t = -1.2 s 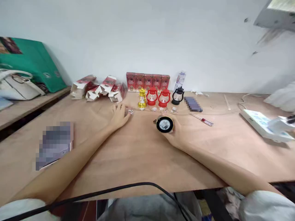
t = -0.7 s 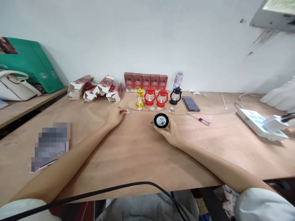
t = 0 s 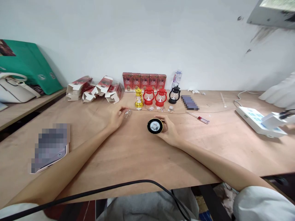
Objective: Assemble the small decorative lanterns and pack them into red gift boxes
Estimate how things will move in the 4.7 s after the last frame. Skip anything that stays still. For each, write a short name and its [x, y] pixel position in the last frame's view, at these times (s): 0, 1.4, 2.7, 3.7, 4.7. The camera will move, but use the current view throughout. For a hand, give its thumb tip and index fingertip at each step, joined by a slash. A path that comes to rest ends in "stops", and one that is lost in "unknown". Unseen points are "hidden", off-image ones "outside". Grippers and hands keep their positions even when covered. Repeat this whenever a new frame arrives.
left hand: [128, 110]/[128, 110] [149, 133]/[153, 134] [148, 132]/[152, 131] [136, 109]/[136, 109] [132, 105]/[132, 106]

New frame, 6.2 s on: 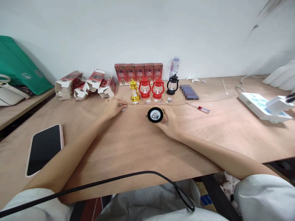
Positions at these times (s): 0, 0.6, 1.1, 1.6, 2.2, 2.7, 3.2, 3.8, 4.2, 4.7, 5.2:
small white battery cover: [124, 109] [124, 109] [124, 109] [124, 109] [124, 109] [124, 109] [124, 109] [122, 106] [122, 107] [124, 104] [138, 109]
left hand: [125, 105]/[126, 105] [133, 95]/[133, 96] [154, 114]/[153, 114] [155, 114]/[152, 115] [154, 116]/[153, 111] [150, 106]/[149, 104] [126, 109]/[125, 109] [124, 106]/[125, 103] [122, 109]/[124, 109] [128, 105]/[128, 103] [145, 107]/[147, 109]

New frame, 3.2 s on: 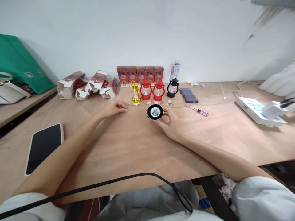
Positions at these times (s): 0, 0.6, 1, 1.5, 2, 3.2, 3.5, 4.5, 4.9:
bronze mini lantern: [156, 112] [155, 113] [155, 113] [155, 114] [153, 117] [153, 120] [153, 120] [148, 126] [148, 126]
small white battery cover: [126, 109] [125, 107] [124, 108] [128, 105] [147, 110] [152, 119] [152, 119] [147, 128] [145, 128]
left hand: [127, 110]/[125, 110] [125, 107]/[126, 105] [123, 110]/[125, 110] [129, 106]/[129, 104] [148, 109]/[149, 110] [151, 113]/[154, 114] [153, 115]/[157, 115] [150, 125]/[152, 120] [151, 125]/[150, 121]
right hand: [155, 119]/[158, 110] [154, 120]/[157, 111] [154, 121]/[157, 111] [153, 121]/[157, 112] [152, 124]/[154, 114] [152, 126]/[155, 113] [152, 126]/[155, 114] [152, 131]/[149, 120] [151, 131]/[151, 117]

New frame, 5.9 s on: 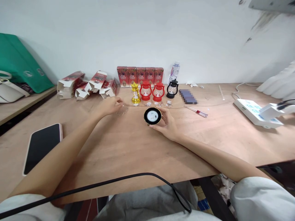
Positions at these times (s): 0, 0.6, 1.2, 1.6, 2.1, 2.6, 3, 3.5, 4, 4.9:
bronze mini lantern: [153, 116] [153, 118] [150, 117] [150, 115] [159, 114] [156, 118] stops
small white battery cover: [152, 117] [153, 119] [155, 117] [156, 116] [158, 115] [156, 120] stops
left hand: [122, 105]/[122, 104] [130, 102]/[132, 100] [150, 114]/[153, 111] [148, 108]/[149, 108] [142, 100]/[140, 106] [122, 106]/[124, 105] [120, 108]/[119, 109] [117, 111]/[119, 111] [121, 117]/[118, 116] [120, 118]/[116, 119]
right hand: [150, 127]/[156, 109] [152, 124]/[155, 108] [152, 128]/[152, 110] [152, 125]/[152, 107] [155, 123]/[157, 107] [153, 124]/[157, 110] stops

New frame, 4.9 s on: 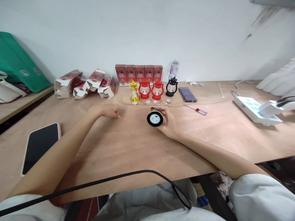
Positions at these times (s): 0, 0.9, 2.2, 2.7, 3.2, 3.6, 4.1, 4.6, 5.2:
bronze mini lantern: [155, 118] [157, 115] [157, 115] [158, 115] [158, 113] [155, 112] [162, 112] [159, 112] [157, 115]
small white battery cover: [155, 120] [156, 116] hidden hidden [155, 111] [152, 111] [166, 112] hidden hidden
left hand: [119, 117]/[115, 118] [151, 114]/[153, 117] [152, 111]/[151, 111] [153, 114]/[152, 114] [152, 111]/[151, 113] [143, 100]/[142, 105] [123, 118]/[121, 118] unknown
right hand: [153, 123]/[155, 109] [152, 122]/[155, 108] [152, 123]/[157, 110] [153, 121]/[159, 110] [153, 120]/[160, 109] [152, 120]/[159, 109] [154, 120]/[170, 101] [157, 117]/[167, 108] [160, 112]/[165, 103]

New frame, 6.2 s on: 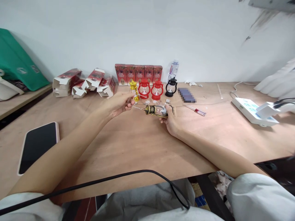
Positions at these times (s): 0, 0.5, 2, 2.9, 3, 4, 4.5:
thin wire lantern handle: [137, 106] [136, 105] [139, 106] [140, 106] [141, 106] stops
left hand: [137, 96]/[133, 98] [134, 94]/[131, 96] [143, 99]/[136, 101] [140, 103]/[139, 104] [141, 104]/[140, 104] [142, 106]/[141, 105] [144, 107]/[139, 106]
right hand: [166, 104]/[166, 106] [163, 110]/[168, 107] [165, 107]/[163, 112] [165, 106]/[165, 111] [165, 106]/[164, 112] [164, 104]/[159, 107] [166, 105]/[162, 107]

